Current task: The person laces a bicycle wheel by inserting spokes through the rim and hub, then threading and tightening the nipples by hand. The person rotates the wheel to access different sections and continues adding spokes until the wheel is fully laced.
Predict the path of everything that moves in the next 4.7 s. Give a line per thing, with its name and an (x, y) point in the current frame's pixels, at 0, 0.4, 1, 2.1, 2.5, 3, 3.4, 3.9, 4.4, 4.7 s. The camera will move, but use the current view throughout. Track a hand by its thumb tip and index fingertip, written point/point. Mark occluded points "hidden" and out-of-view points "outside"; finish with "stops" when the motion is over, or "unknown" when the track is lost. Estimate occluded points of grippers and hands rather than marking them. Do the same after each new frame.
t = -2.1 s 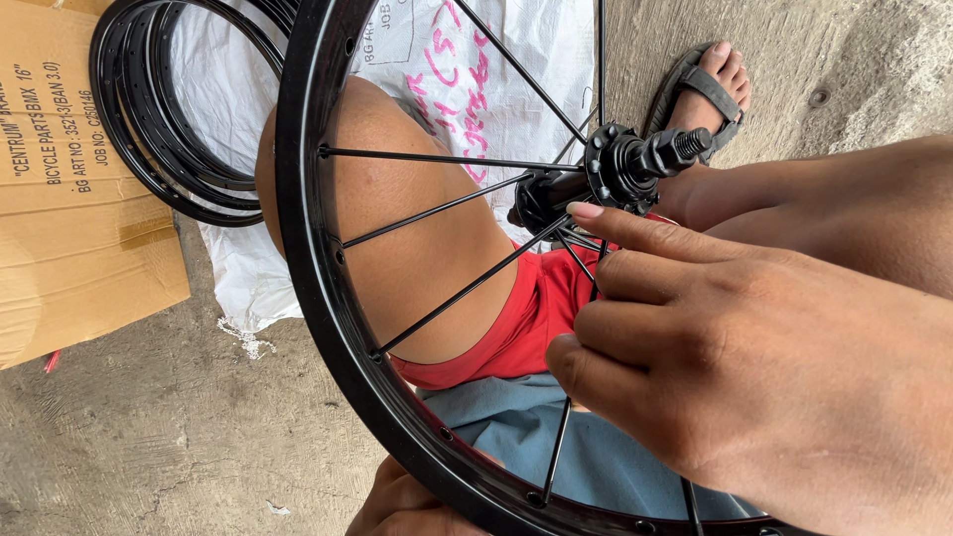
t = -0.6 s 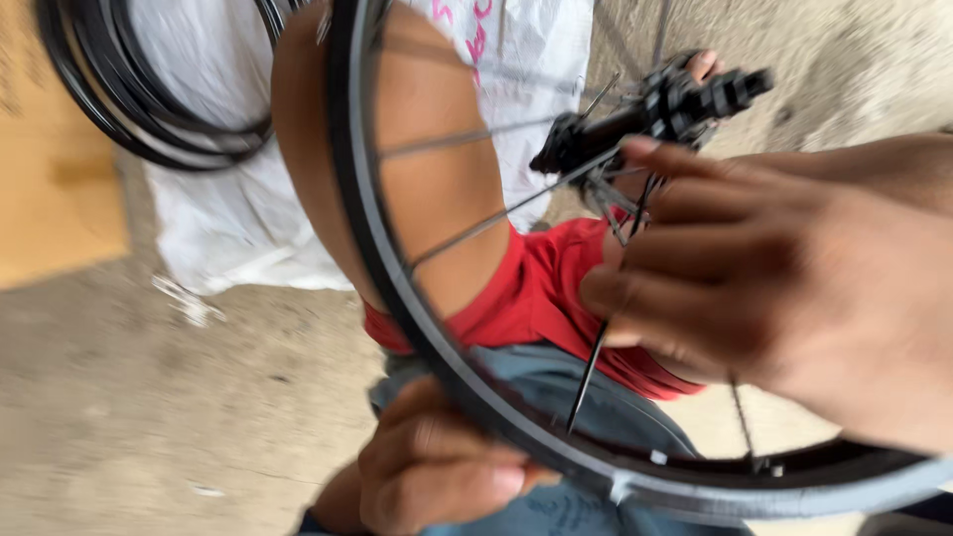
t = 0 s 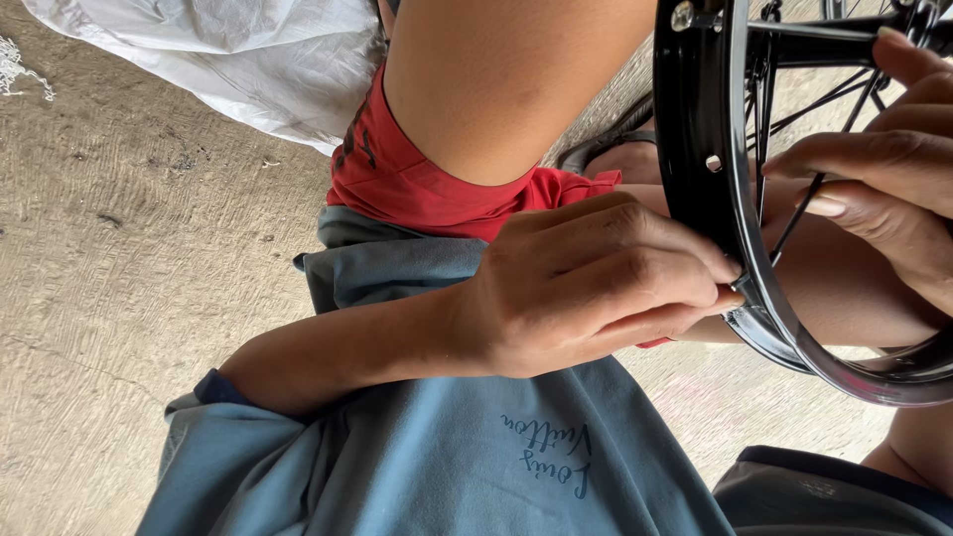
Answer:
partly laced black bicycle wheel: (819, 97) (816, 71) (800, 67) (769, 77) (789, 66) (840, 46) (805, 70) (794, 103) (777, 123) (789, 122)
silver spoke nipple: (737, 287) (702, 294) (623, 310) (592, 322) (625, 304) (575, 299) (546, 296) (518, 294) hidden hidden
left hand: (729, 331)/(707, 298) (682, 330)/(668, 295) (580, 348)/(609, 304) (562, 377)/(581, 333) (585, 332)/(604, 279) (665, 284)/(670, 273) (563, 307)/(566, 314) (506, 303)/(527, 288) (515, 270)/(522, 253) (519, 279)/(518, 275)
right hand: (807, 215)/(783, 170) (757, 230)/(736, 182) (740, 257)/(725, 183) (734, 263)/(705, 178) (732, 262)/(708, 178) (730, 260)/(731, 177) (737, 253)/(732, 192) (749, 251)/(748, 209) (762, 246)/(754, 217) (757, 248)/(755, 212)

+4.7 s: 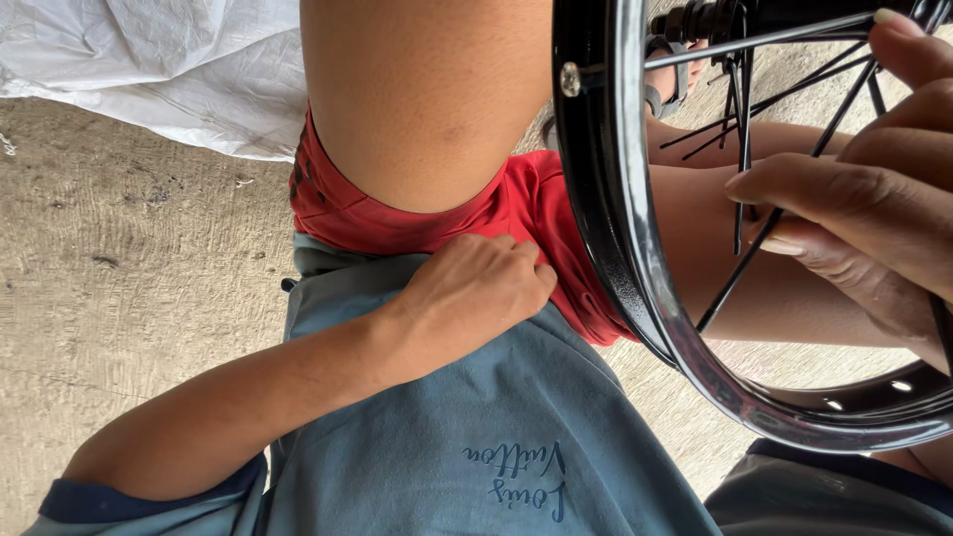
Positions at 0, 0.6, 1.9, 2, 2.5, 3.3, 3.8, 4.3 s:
partly laced black bicycle wheel: (782, 89) (797, 68) (805, 53) (804, 65) (785, 74) (780, 34) (767, 37) (761, 36)
left hand: (504, 281)/(503, 277) (510, 248)/(508, 247) (609, 369)/(618, 362) (622, 378)/(628, 366) (653, 379)/(643, 368) (591, 351)/(603, 328) (597, 378)/(602, 343) (590, 378)/(587, 342)
right hand: (751, 240)/(748, 198) (753, 258)/(734, 189) (833, 199)/(815, 145) (832, 203)/(813, 151) (795, 209)/(770, 170) (696, 297)/(696, 187) (695, 305)/(687, 186) (701, 290)/(675, 191)

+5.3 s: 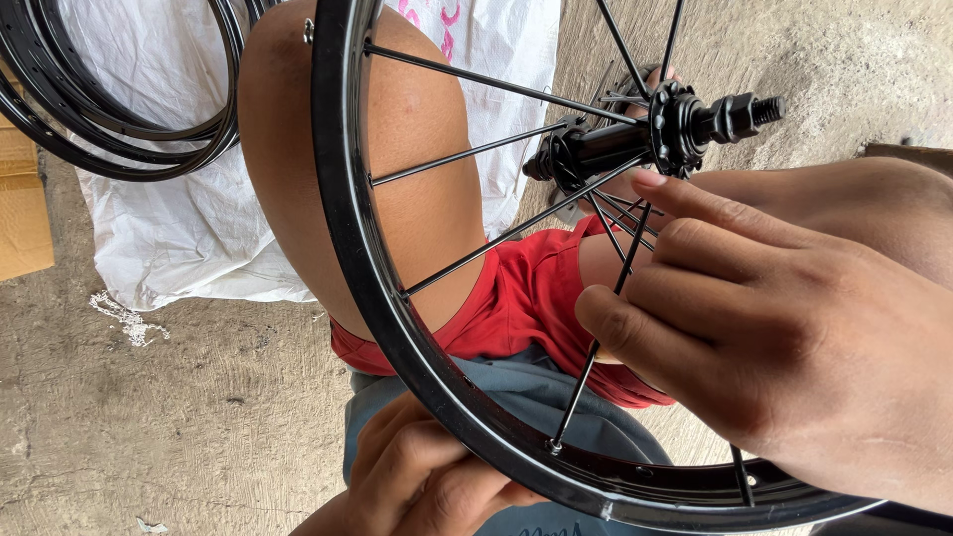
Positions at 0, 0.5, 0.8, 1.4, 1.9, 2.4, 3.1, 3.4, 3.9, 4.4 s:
left hand: (560, 474)/(523, 440) (561, 482)/(523, 455) (564, 478)/(524, 456) (567, 475)/(528, 456) (563, 458)/(518, 442) (564, 472)/(526, 450) (565, 482)/(523, 445) (569, 477)/(535, 446) (569, 479)/(537, 449) (546, 456)/(511, 436)

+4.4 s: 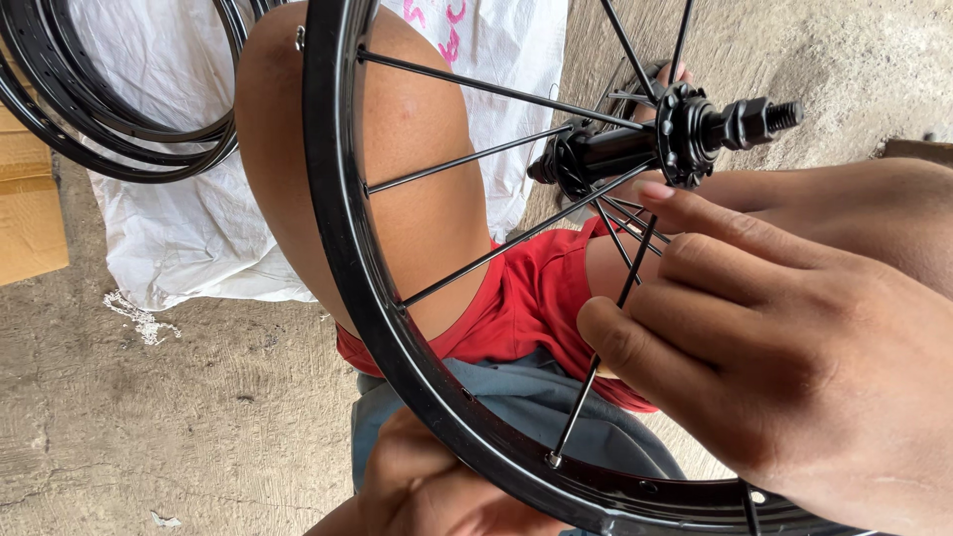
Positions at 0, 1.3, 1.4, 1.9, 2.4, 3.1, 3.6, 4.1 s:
partly laced black bicycle wheel: (622, 152) (625, 151) (624, 151) (625, 150) (625, 150) (685, 226) (674, 263) (611, 257)
silver spoke nipple: (554, 460) (553, 459) (553, 457) (553, 454) (553, 453) (568, 484) (505, 440) hidden
left hand: (548, 470)/(511, 450) (554, 457)/(532, 456) (546, 449)/(526, 448) (548, 457)/(525, 452) (559, 471)/(524, 459) (657, 365)/(687, 345) (591, 363)/(573, 338) (557, 337)/(545, 326)
right hand: (661, 386)/(594, 301) (653, 380)/(593, 296) (654, 381)/(593, 298) (651, 380)/(598, 298) (656, 382)/(597, 297) (643, 400)/(605, 338) (650, 531)/(639, 465) (846, 470)/outside

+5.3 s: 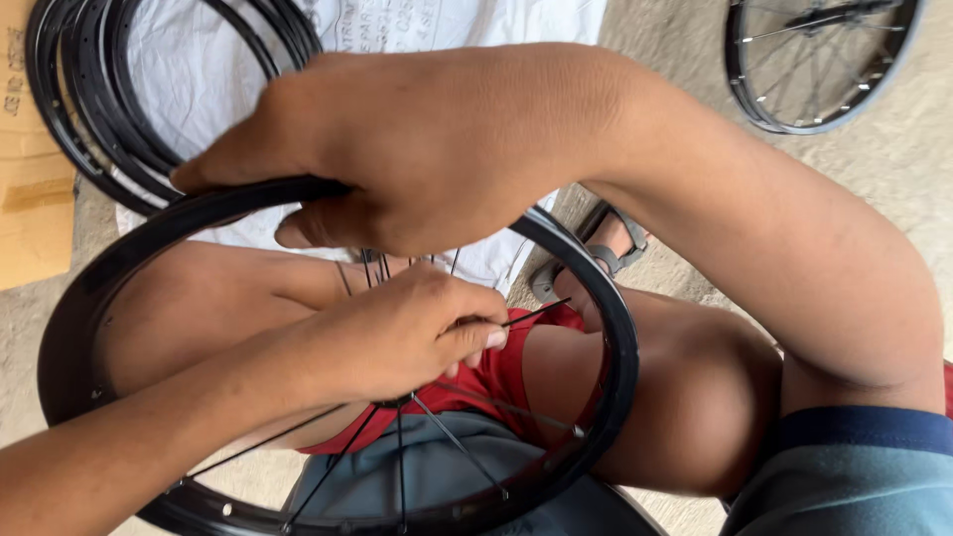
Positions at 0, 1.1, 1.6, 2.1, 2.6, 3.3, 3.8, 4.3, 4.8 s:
partly laced black bicycle wheel: (365, 365) (240, 227) (201, 205) (188, 206) (345, 324) (415, 327) (426, 336) (433, 307) (429, 305)
left hand: (481, 348)/(471, 357) (420, 241)/(421, 229) (389, 197)/(393, 187) (391, 226)/(401, 208) (448, 393)/(477, 374) (641, 382)/(616, 369) (672, 403)/(677, 367) (683, 337)/(678, 315) (682, 317)/(660, 314)
right hand: (332, 242)/(198, 193) outside unknown

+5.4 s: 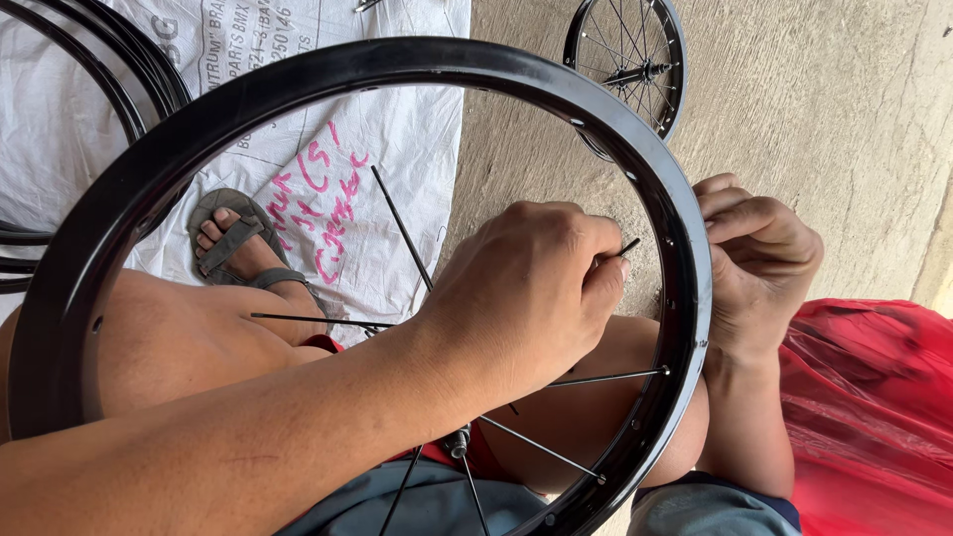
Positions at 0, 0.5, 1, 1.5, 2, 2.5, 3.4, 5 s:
partly laced black bicycle wheel: (372, 313) (376, 303) (387, 312) (378, 310) (375, 308) (376, 310) (383, 303) (463, 332)
left hand: (621, 261)/(597, 280) (636, 267)/(607, 288) (645, 262)/(634, 259) (657, 273)/(650, 251) (669, 270)/(659, 255) (670, 268)/(646, 264) (678, 264)/(665, 275) (702, 251)/(673, 271)
right hand: (688, 240)/(696, 240) (683, 231)/(692, 246) (683, 230)/(682, 236) (690, 236)/(696, 231) (688, 242)/(694, 230) (691, 250)/(693, 236) (691, 246)/(682, 230) (577, 472)/(562, 421)

